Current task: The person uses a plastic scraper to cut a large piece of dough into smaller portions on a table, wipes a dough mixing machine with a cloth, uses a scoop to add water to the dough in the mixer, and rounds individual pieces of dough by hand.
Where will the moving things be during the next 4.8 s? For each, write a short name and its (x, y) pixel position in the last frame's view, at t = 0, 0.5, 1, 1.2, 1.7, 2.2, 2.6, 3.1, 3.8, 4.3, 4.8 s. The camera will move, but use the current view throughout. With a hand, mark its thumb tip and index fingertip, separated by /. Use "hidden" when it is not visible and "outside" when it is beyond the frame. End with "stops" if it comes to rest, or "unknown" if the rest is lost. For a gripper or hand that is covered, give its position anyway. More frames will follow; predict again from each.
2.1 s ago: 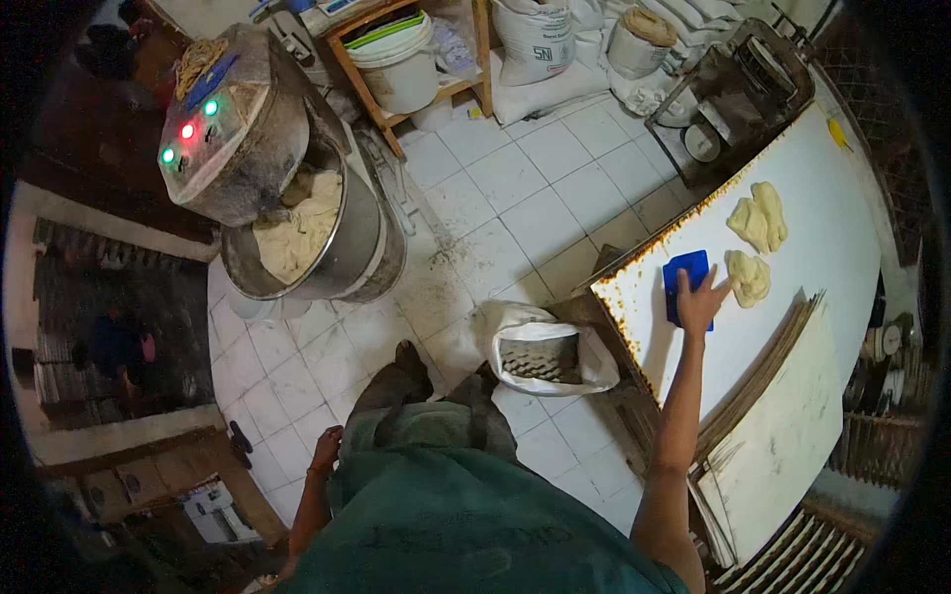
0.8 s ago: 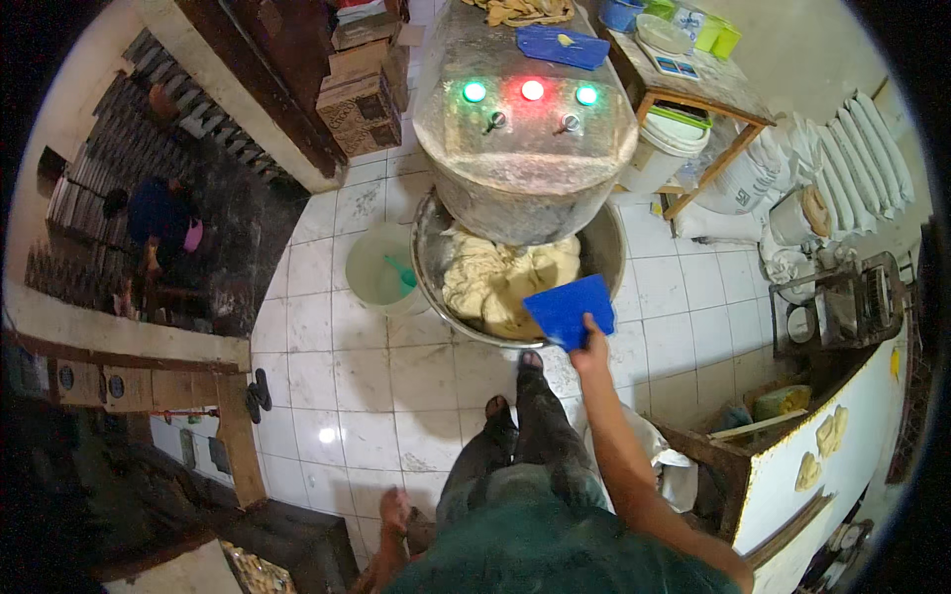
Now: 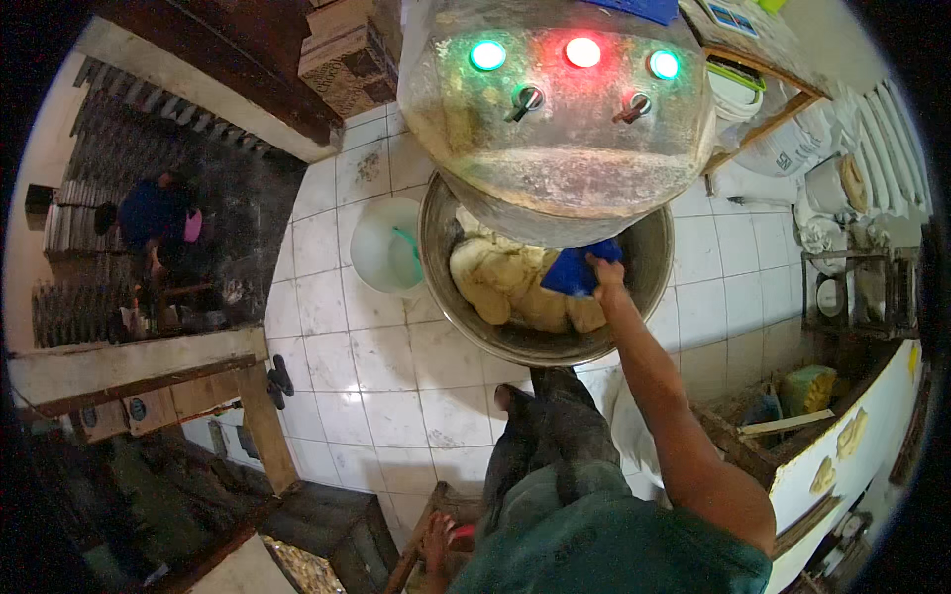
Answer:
blue plastic dough scraper: (581, 267) (583, 264) (586, 269) (575, 261) (562, 274) (551, 283) (544, 257) (619, 399) (760, 480) (778, 497) (774, 494)
small portion of dough: (823, 475) (823, 475) (823, 475) (823, 475) (823, 475) (823, 475) (823, 475) (823, 475) (823, 475) (823, 475) (811, 451)
left hand: (429, 528)/(437, 519) (410, 529)/(421, 523) (401, 532)/(415, 528) (402, 531)/(413, 528) (419, 534)/(420, 523) (426, 535)/(425, 524) (427, 540)/(428, 533) (438, 501)/(440, 495) (460, 467)/(459, 457) (553, 480)/(548, 471) (521, 511)/(517, 504)
right hand: (586, 256)/(590, 252) (584, 253)/(587, 244) (586, 262)/(588, 256) (575, 254)/(579, 252) (576, 269)/(579, 272) (566, 279)/(571, 275) (566, 255)/(559, 262) (635, 415)/(639, 398) (758, 500)/(762, 490) (761, 508)/(774, 501) (809, 453)/(820, 451)

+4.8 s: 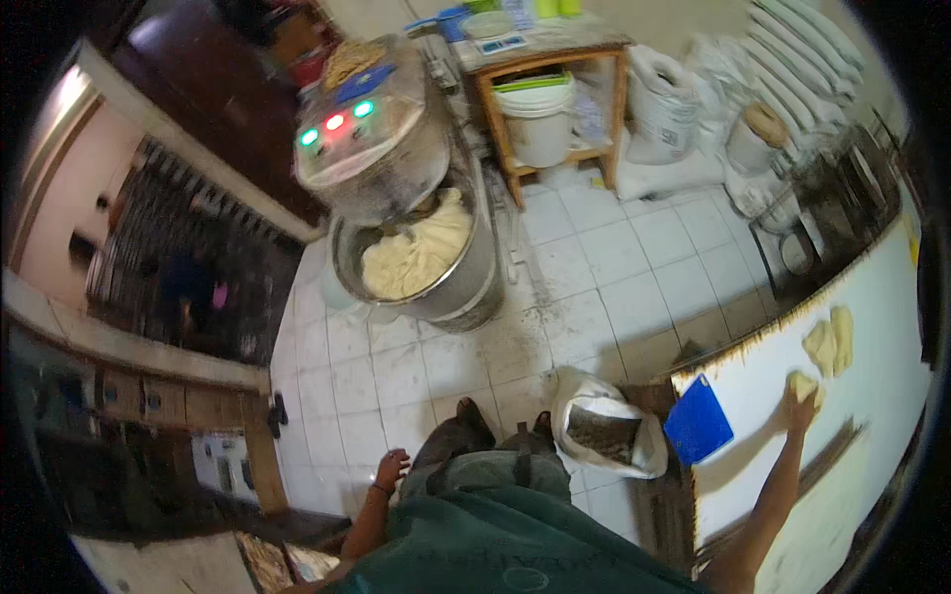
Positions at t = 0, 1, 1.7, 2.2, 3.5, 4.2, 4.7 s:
small portion of dough: (804, 389) (487, 385) (404, 363) (386, 331) (392, 337) (405, 335) (388, 337)
left hand: (405, 455)/(408, 454) (486, 353)/(498, 352) (379, 320)/(400, 314) (375, 311)/(395, 310) (367, 307)/(395, 310) (371, 313)/(375, 303) (369, 318)/(398, 318)
right hand: (798, 391)/(816, 384) (501, 401)/(520, 369) (416, 320)/(399, 338) (418, 272)/(434, 272) (430, 294)/(449, 291) (415, 308)/(419, 313) (439, 316)/(443, 323)

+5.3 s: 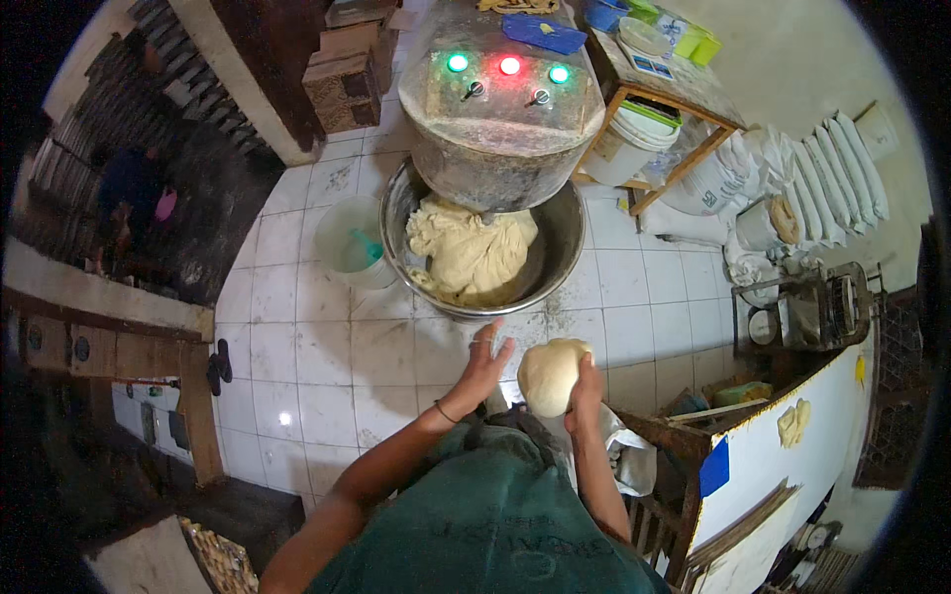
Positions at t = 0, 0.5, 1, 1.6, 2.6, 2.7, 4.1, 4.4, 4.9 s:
small portion of dough: (551, 376) (523, 375) (551, 369) (523, 388) (522, 407) (522, 406) (521, 382) (542, 373) (535, 398)
left hand: (510, 346)/(505, 328) (503, 342)/(526, 351) (528, 344)/(532, 347) (501, 347)/(535, 357) (548, 381)/(542, 365) (548, 379)/(540, 366) (504, 346)/(535, 356) (515, 342)/(547, 349) (545, 368)/(545, 369)
right hand: (585, 356)/(564, 354) (600, 357)/(585, 350) (592, 357)/(569, 354) (585, 355)/(575, 350) (572, 355)/(530, 365) (575, 353)/(532, 363) (587, 357)/(571, 355) (578, 359)/(548, 352) (576, 346)/(536, 355)

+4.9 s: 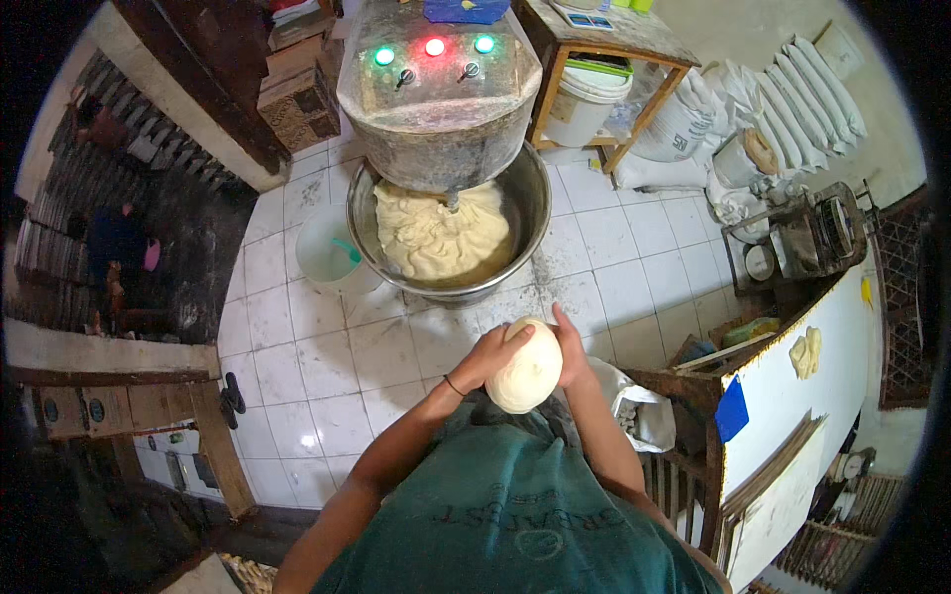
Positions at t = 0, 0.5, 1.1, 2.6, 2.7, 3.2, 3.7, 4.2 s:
blue plastic dough scraper: (731, 410) (731, 410) (731, 410) (731, 410) (731, 410) (731, 410) (722, 401) (717, 377)
small portion of dough: (525, 365) (528, 347) (550, 365) (694, 381) (706, 388) (768, 384) stops
left hand: (529, 332)/(531, 335) (496, 326)/(530, 325) (552, 328)/(557, 334) (712, 360)/(712, 371) (730, 364)/(726, 378) (650, 330)/(635, 328) (445, 395)/(440, 386) (456, 384)/(452, 383)
right hand: (557, 305)/(518, 321) (557, 325)/(530, 327) (585, 310)/(556, 317) (736, 386)/(720, 370) (749, 390)/(737, 374) (779, 424)/(764, 412) (693, 421)/(721, 399) (729, 399)/(730, 388)

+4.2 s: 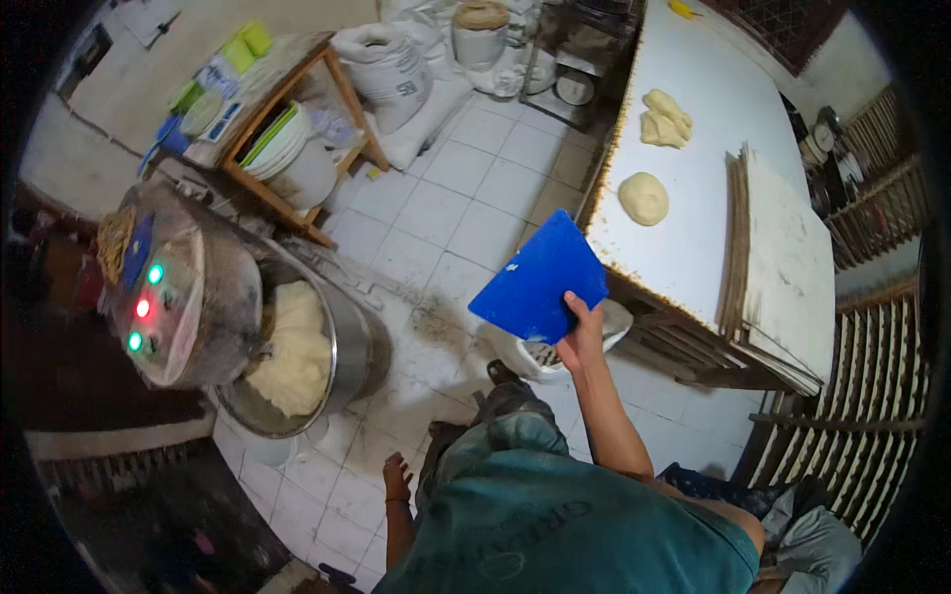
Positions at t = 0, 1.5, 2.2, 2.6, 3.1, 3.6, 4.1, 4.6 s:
blue plastic dough scraper: (541, 282) (298, 366) (329, 343) (294, 365) (306, 347) (308, 346) (297, 348) (368, 370)
left hand: (397, 455)/(399, 454) (370, 558)/(377, 555) (333, 577)/(340, 576) (327, 553)/(336, 552) (329, 557)/(337, 557) (333, 583)/(342, 582) (332, 575)/(341, 573) (316, 511)/(324, 512)
right hand: (571, 291)/(570, 274) (304, 357)/(312, 349) (330, 333)/(338, 328) (304, 362)/(309, 359) (314, 340)/(322, 341) (314, 333)/(323, 338) (303, 334)/(317, 335) (414, 383)/(420, 380)

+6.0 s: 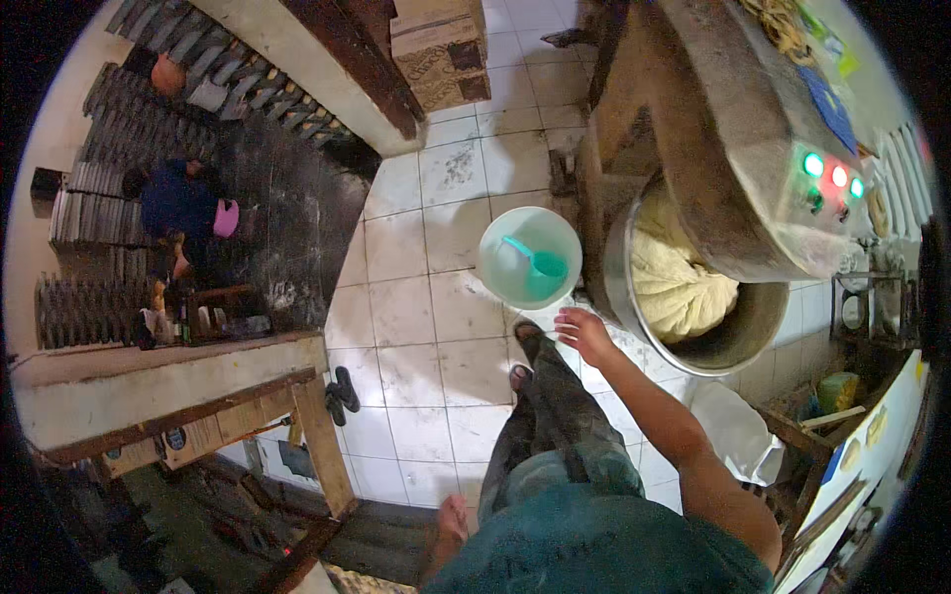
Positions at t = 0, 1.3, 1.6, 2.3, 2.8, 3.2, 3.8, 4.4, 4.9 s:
turquoise plastic water scoop: (544, 264) (541, 263) (569, 273) (619, 296) (785, 361) (774, 339) (789, 344) (816, 351) (796, 337)
left hand: (442, 503)/(451, 505) (412, 452)/(420, 457) (417, 480)/(425, 481) (419, 393)/(423, 389) (491, 392)/(489, 388) (484, 414)/(483, 407) (489, 404)/(490, 399) stops
right hand: (569, 312)/(563, 312) (524, 268)/(522, 270) (527, 300)/(529, 301) (612, 369)/(594, 351) (743, 406)/(746, 389) (739, 373)/(741, 366) (751, 374)/(752, 369) (790, 370)/(790, 361) (766, 363)/(766, 359)

